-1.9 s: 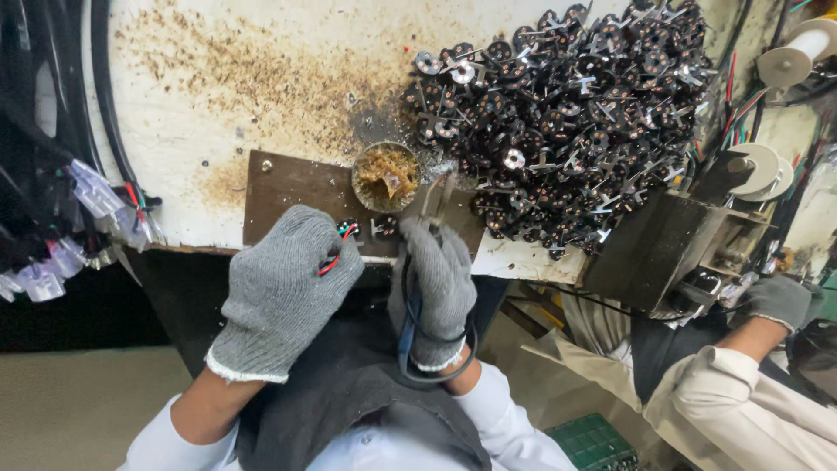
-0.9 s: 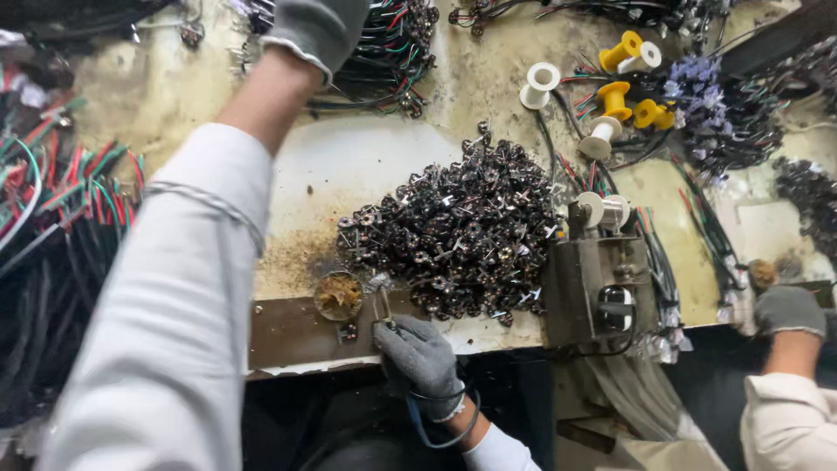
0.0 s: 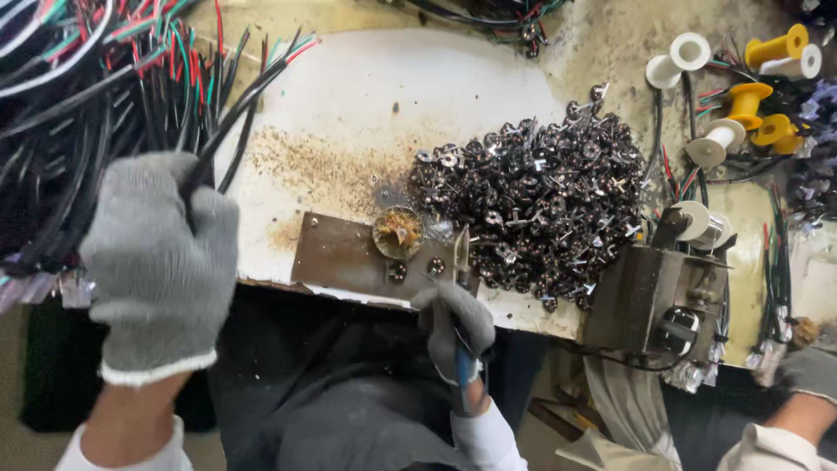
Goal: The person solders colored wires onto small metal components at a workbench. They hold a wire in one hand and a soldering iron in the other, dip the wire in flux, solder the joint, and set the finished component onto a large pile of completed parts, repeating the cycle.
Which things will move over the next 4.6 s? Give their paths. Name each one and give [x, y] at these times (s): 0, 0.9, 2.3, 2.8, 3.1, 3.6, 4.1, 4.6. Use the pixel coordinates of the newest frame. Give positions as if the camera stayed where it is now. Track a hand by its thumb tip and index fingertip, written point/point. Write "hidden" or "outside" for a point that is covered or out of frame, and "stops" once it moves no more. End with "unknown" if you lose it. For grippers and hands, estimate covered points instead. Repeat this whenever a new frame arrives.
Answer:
blue-handled soldering iron: [462, 321] [521, 312] [472, 338] [492, 304] [505, 304] [466, 315] [458, 313] [453, 313]
black cable with colored wires: [203, 164] [381, 327] [378, 346] [375, 345] [363, 333] [346, 288] [348, 287] [352, 291]
left hand: [202, 197]/[202, 189] [391, 331]/[386, 326] [401, 342]/[396, 334] [403, 346]/[399, 340] [396, 326]/[389, 320] [377, 266]/[368, 264] [379, 270]/[368, 270] [375, 277]/[362, 273]
right hand: [441, 305]/[447, 289] [473, 322]/[506, 300] [427, 335]/[466, 292] [463, 329]/[487, 285] [467, 300]/[497, 283] [426, 306]/[443, 299] [421, 307]/[439, 300] [416, 303]/[430, 298]

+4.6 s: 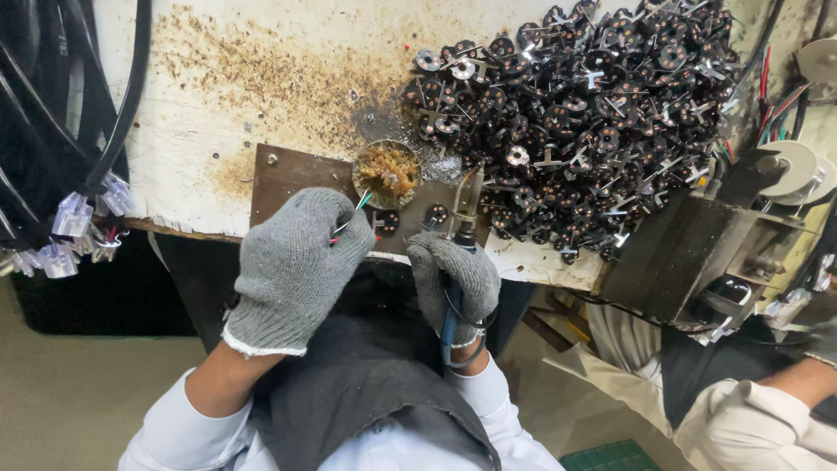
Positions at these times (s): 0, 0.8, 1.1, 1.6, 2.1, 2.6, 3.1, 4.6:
blue-handled soldering iron: [458, 266] [457, 280] [473, 306] [454, 320] [463, 318] [484, 301] [469, 312] [480, 305]
black cable with colored wires: [333, 238] [333, 265] [347, 272] [353, 275] stops
left hand: [362, 222]/[345, 216] [369, 255]/[356, 247] [379, 268]/[364, 257] stops
right hand: [413, 250]/[430, 249] [437, 269]/[458, 246] [436, 292]/[433, 282] [437, 320]/[442, 298] [444, 292]/[449, 275] [456, 301]/[461, 277] [436, 301]/[441, 280] [447, 290]/[451, 278]

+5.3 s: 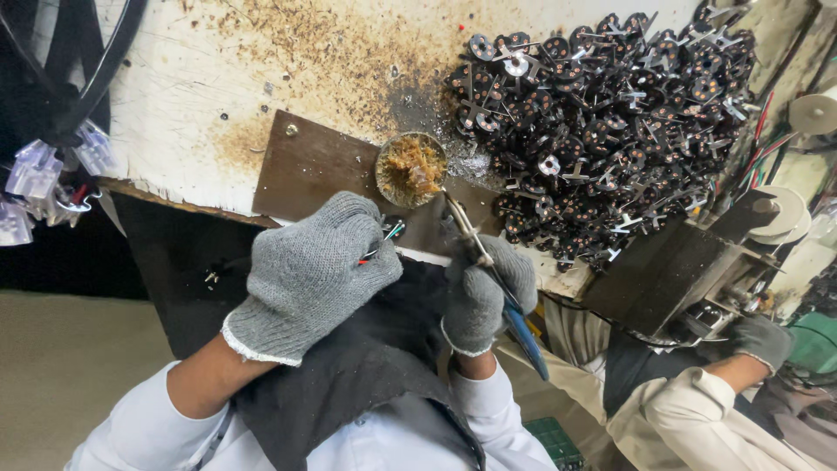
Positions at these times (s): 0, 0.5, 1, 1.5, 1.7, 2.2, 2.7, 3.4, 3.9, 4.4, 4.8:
blue-handled soldering iron: [493, 272] [514, 265] [468, 293] [480, 289] [479, 293] [457, 283] [471, 274] [425, 267] [431, 274] stops
black cable with colored wires: [364, 258] [361, 259] [357, 259] [354, 260] [344, 257] [370, 287] [333, 220] [345, 239] [333, 242] [351, 258] [359, 259]
small round black and metal component: [392, 228] [392, 228] [392, 228] [392, 228] [382, 226] [402, 247] [378, 205] [393, 234] [382, 234] stops
left hand: [391, 251]/[370, 242] [386, 246]/[373, 239] [384, 255]/[364, 246] [403, 237]/[378, 233] [380, 274]/[379, 245] [397, 299]/[400, 279] [366, 212]/[354, 212] [385, 219]/[372, 215] [362, 231]/[353, 224] [375, 261]/[361, 246] [377, 262]/[364, 245]
right hand: [474, 265]/[480, 254] [482, 266]/[485, 240] [445, 269]/[463, 230] [465, 294]/[452, 253] [442, 293]/[431, 283] [413, 290]/[450, 271] [433, 251]/[433, 247] [375, 251]/[408, 234] [386, 253]/[402, 252] [390, 247]/[397, 240] [390, 253]/[403, 243]

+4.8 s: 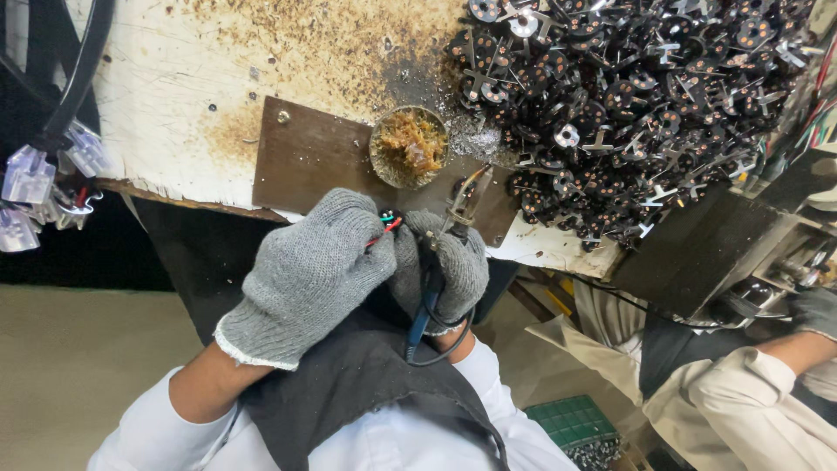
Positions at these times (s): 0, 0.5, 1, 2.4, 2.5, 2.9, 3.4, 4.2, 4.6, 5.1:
blue-handled soldering iron: [442, 259] [489, 290] [462, 305] [472, 297] [474, 298] [472, 297] [471, 295] [633, 343] [516, 261] [416, 274]
black cable with colored wires: [368, 246] [373, 248] [372, 253] [372, 246] [372, 244] [367, 243] [369, 240] [378, 234] [387, 223] [301, 212]
small round black and metal component: [390, 218] [392, 219] [389, 221] [392, 214] [392, 213] [389, 213] [389, 210] [395, 206] [399, 201] [327, 182]
left hand: [386, 248]/[372, 231] [392, 245]/[374, 238] [393, 246]/[374, 236] [399, 238]/[378, 233] [398, 238]/[378, 231] [395, 237]/[373, 231] [395, 233]/[375, 230] [395, 229]/[375, 226] [401, 207]/[384, 210] [327, 199]/[305, 203]
right hand: [402, 238]/[414, 228] [453, 274]/[452, 258] [442, 284]/[444, 269] [441, 279]/[443, 264] [439, 277]/[441, 262] [433, 281]/[433, 266] [435, 275]/[434, 260] [549, 286]/[550, 258] [509, 232]/[537, 211] [393, 238]/[402, 222]

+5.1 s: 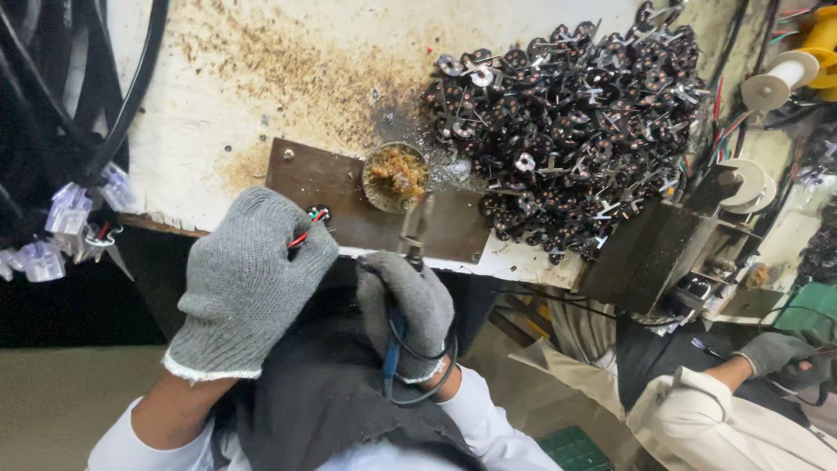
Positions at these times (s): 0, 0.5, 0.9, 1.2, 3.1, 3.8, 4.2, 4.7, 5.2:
blue-handled soldering iron: [403, 294] [413, 276] [447, 248] [501, 255] [438, 260] [487, 278] [532, 287] [569, 277] [473, 287]
black cable with colored wires: [293, 245] [311, 253] [303, 255] [298, 258] hidden outside outside hidden hidden
black cable with colored wires: hidden hidden hidden hidden hidden [111, 88] [369, 310] stops
small round black and metal component: [319, 215] [333, 222] [333, 223] [329, 225] outside outside outside hidden hidden
small round black and metal component: [428, 218] [414, 223] [402, 228] [395, 228] stops
small round black and metal component: hidden hidden hidden [495, 212] hidden [436, 217] stops
left hand: [320, 229]/[301, 233] [343, 236]/[319, 244] [342, 237]/[321, 243] [340, 239]/[321, 241] outside [160, 153]/[151, 101] [370, 325]/[374, 307] [391, 304]/[384, 294] [392, 314]/[390, 313]
right hand: [379, 264]/[388, 247] [390, 249]/[400, 235] [422, 236]/[453, 215] [476, 225]/[492, 215] [425, 227]/[445, 217] [479, 267]/[473, 252] [481, 311]/[499, 297] [490, 290]/[491, 270] [409, 306]/[455, 261]

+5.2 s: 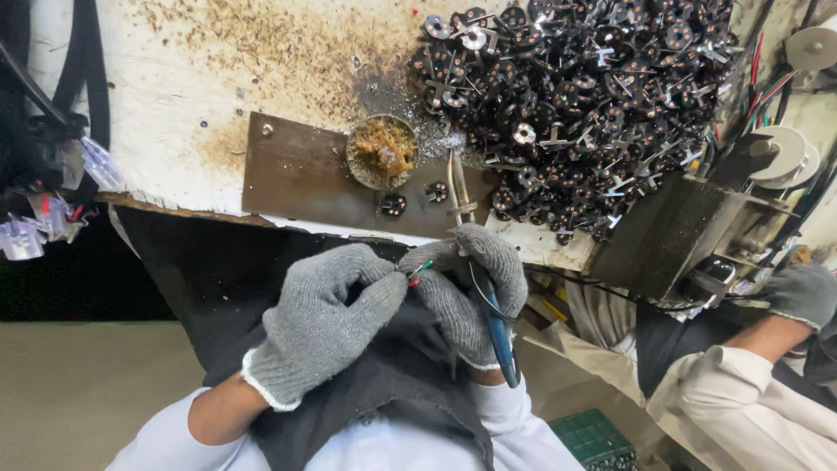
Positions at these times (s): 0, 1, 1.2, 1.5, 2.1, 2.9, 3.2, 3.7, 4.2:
blue-handled soldering iron: [477, 264] [468, 248] [437, 250] [465, 265] [451, 304] [465, 294] [474, 290] [448, 302] [454, 299]
black cable with colored wires: [373, 281] [336, 204] [313, 242] [325, 255] [334, 262] [342, 255] [344, 256] stops
small round black and metal component: [392, 205] [392, 205] [391, 208] [374, 221] stops
left hand: [393, 291]/[392, 290] [374, 185]/[362, 186] [351, 213]/[342, 213] [361, 239]/[355, 227] [369, 249]/[360, 236] [373, 248]/[357, 236] stops
right hand: [412, 284]/[458, 237] [424, 236]/[474, 220] [399, 233]/[406, 221] [453, 250]/[473, 224] [431, 291]/[436, 269] [431, 289]/[437, 269] [439, 281]/[449, 254] [424, 296]/[432, 270] [432, 287]/[435, 264]

